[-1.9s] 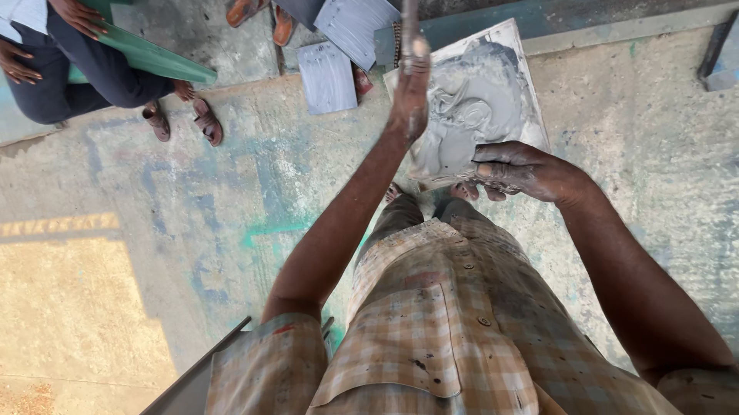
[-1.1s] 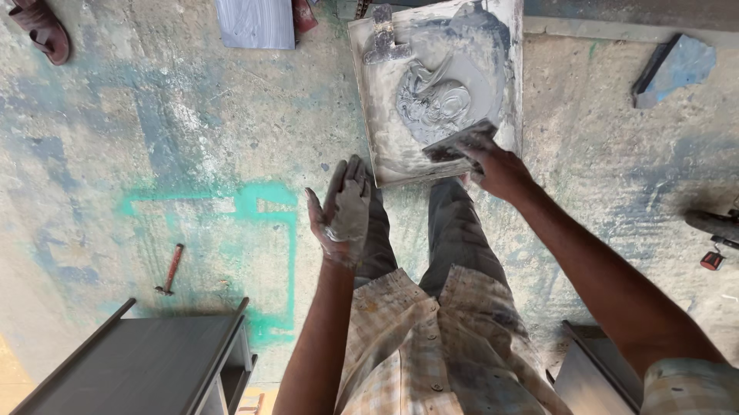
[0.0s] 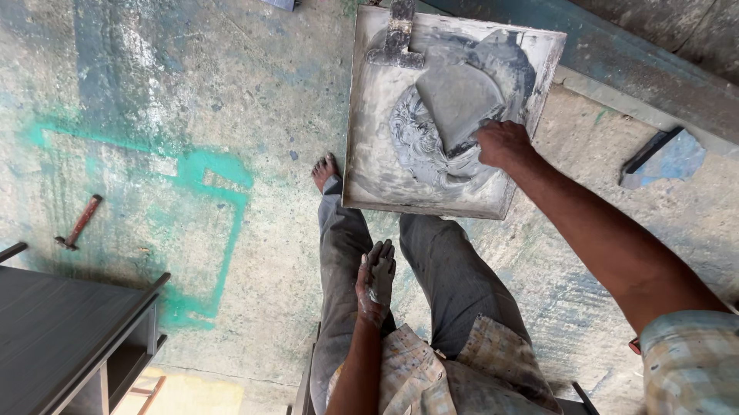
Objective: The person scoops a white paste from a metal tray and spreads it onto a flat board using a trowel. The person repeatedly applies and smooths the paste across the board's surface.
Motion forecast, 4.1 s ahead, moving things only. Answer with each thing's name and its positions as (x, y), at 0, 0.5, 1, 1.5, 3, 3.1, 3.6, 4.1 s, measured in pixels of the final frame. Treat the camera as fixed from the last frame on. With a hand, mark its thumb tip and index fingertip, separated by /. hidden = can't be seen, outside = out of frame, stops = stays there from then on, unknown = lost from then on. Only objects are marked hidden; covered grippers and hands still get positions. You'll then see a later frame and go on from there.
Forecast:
wide metal putty trowel: (476, 134) (475, 57) (489, 143) (428, 163) (487, 173) (461, 135) (508, 181) (572, 255)
left hand: (363, 262)/(382, 245) (366, 262)/(382, 247) (368, 262)/(382, 249) (368, 263)/(377, 254) (403, 285)/(414, 265) (403, 278)/(414, 258) (434, 166)/(421, 143) (510, 167)/(585, 126)
right hand: (495, 157)/(480, 138) (481, 81)/(481, 54) (482, 144)/(489, 139) (434, 140)/(427, 151) (504, 190)/(478, 164) (489, 168)/(463, 143) (545, 208)/(514, 180) (553, 288)/(588, 236)

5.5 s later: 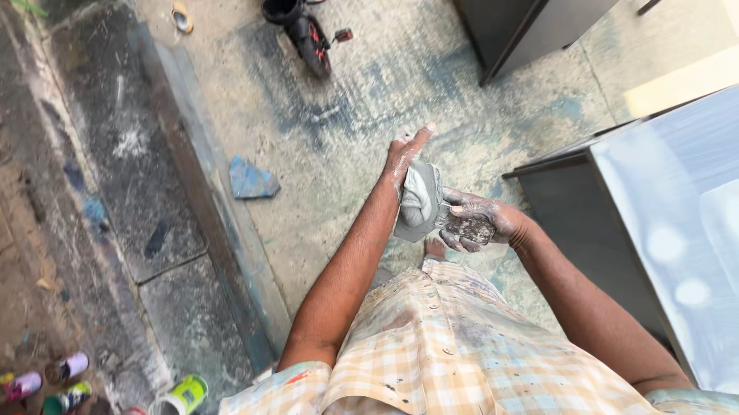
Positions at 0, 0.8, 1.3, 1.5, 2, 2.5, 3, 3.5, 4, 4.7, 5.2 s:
wide metal putty trowel: (430, 207) outside outside outside outside outside outside outside outside outside outside
left hand: (425, 126)/(421, 126) outside outside outside outside outside outside outside outside outside outside
right hand: (451, 206)/(424, 198) outside outside outside outside outside outside outside outside outside outside

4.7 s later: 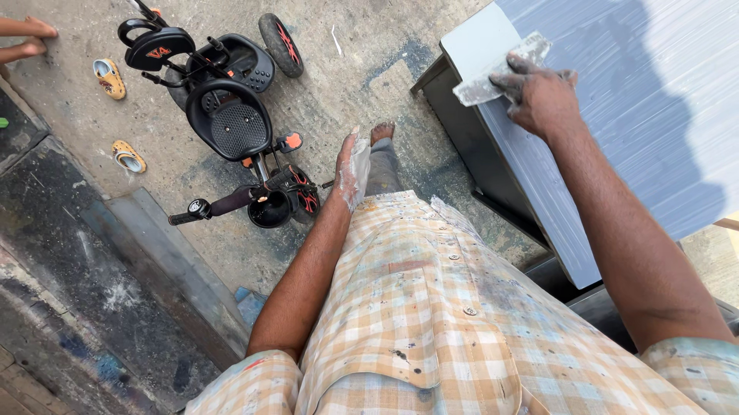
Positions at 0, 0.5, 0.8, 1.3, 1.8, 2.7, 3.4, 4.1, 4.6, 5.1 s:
wide metal putty trowel: (500, 71) (543, 112) (530, 98) (591, 249) (568, 201) (479, 17) (581, 210) (537, 232) (472, 8) (491, 90)
left hand: (350, 132)/(364, 134) (386, 151)/(392, 144) (366, 157)/(382, 155) (426, 174)/(431, 175) (418, 164)/(424, 164) (339, 144)/(355, 140) (437, 183)/(446, 179) (483, 167)/(542, 179) (273, 139)/(319, 96) (298, 162)/(343, 133)
right hand: (518, 111)/(493, 79) (556, 155)/(537, 124) (555, 131)/(525, 105) (598, 285)/(582, 257) (551, 237)/(558, 206) (498, 46)/(484, 18) (598, 248)/(579, 220) (512, 283)/(525, 240) (518, 25)/(501, 1) (527, 98)/(526, 88)

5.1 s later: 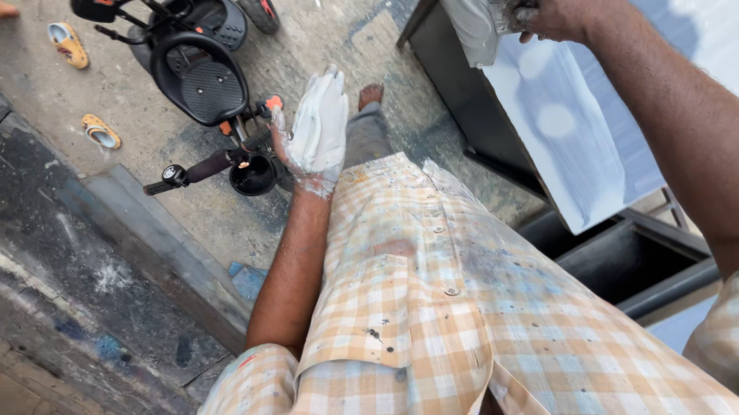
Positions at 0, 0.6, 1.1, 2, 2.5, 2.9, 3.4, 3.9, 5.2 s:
wide metal putty trowel: (479, 23) (586, 218) (620, 148) outside outside (640, 38) (605, 263) (656, 241) outside
left hand: (268, 109)/(316, 75) (484, 146)/(519, 157) (388, 87)/(446, 66) (285, 16)/outside outside outside (467, 116)/(493, 115) (550, 159)/(551, 160) outside
right hand: (519, 29)/(517, 18) (605, 256)/(599, 236) (619, 194)/(628, 145) outside (478, 28)/outside (661, 77)/(653, 40) (615, 299)/(609, 267) (633, 265)/(662, 237) (620, 54)/(599, 7)

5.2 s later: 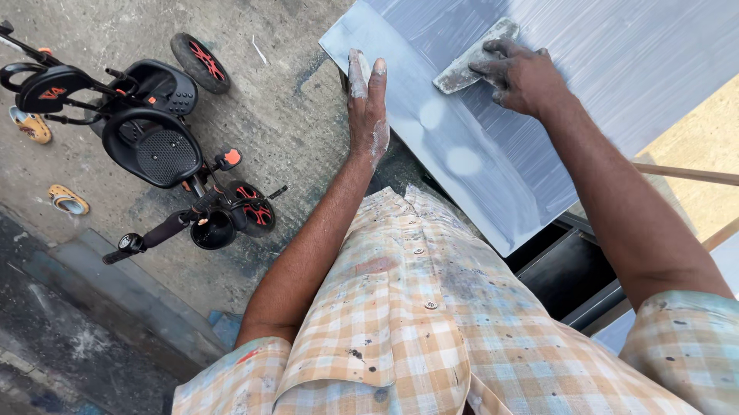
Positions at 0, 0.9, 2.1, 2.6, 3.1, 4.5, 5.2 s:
wide metal putty trowel: (476, 58) (467, 57) (566, 184) (517, 27) (581, 143) (524, 7) (607, 83)
left hand: (378, 72)/(349, 55) (318, 186)/(310, 175) (529, 131)/(558, 140) (378, 124)/(429, 85) (342, 188)/(378, 153) (442, 86)/(405, 75) (372, 200)/(358, 186)
right hand: (500, 101)/(473, 65) (500, 80)/(473, 59) (582, 229)/(575, 192) (547, 58)/(526, 25) (579, 176)/(580, 150) (551, 46)/(524, 12) (640, 110)/(615, 87)

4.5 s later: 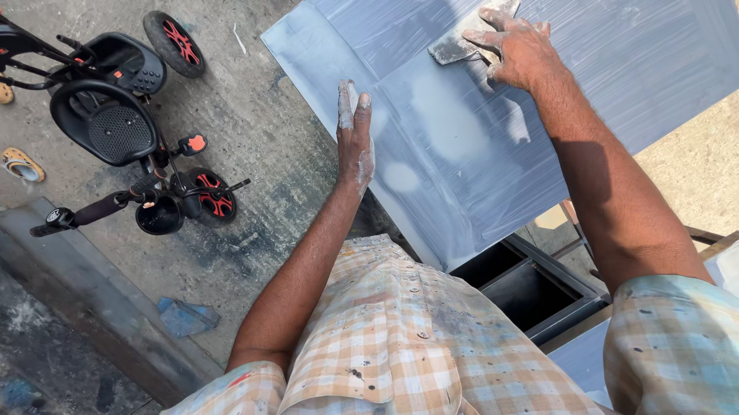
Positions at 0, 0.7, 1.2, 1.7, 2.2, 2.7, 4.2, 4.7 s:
wide metal putty trowel: (472, 33) (547, 120) (463, 22) (565, 149) (562, 170) (590, 155) (490, 44) (548, 184)
left hand: (363, 100)/(341, 83) (296, 206)/(292, 189) (292, 211)/(288, 196) (429, 170)/(416, 148) (510, 123)/(549, 132) (460, 139)/(499, 138) (260, 277)/(289, 211) (376, 230)/(403, 207)
right hand: (497, 75)/(472, 38) (575, 151)/(555, 125) (505, 28)/(489, 11) (590, 170)/(591, 154) (540, 217)/(555, 181) (594, 197)/(603, 155) (512, 71)/(493, 42) (566, 210)/(558, 185)

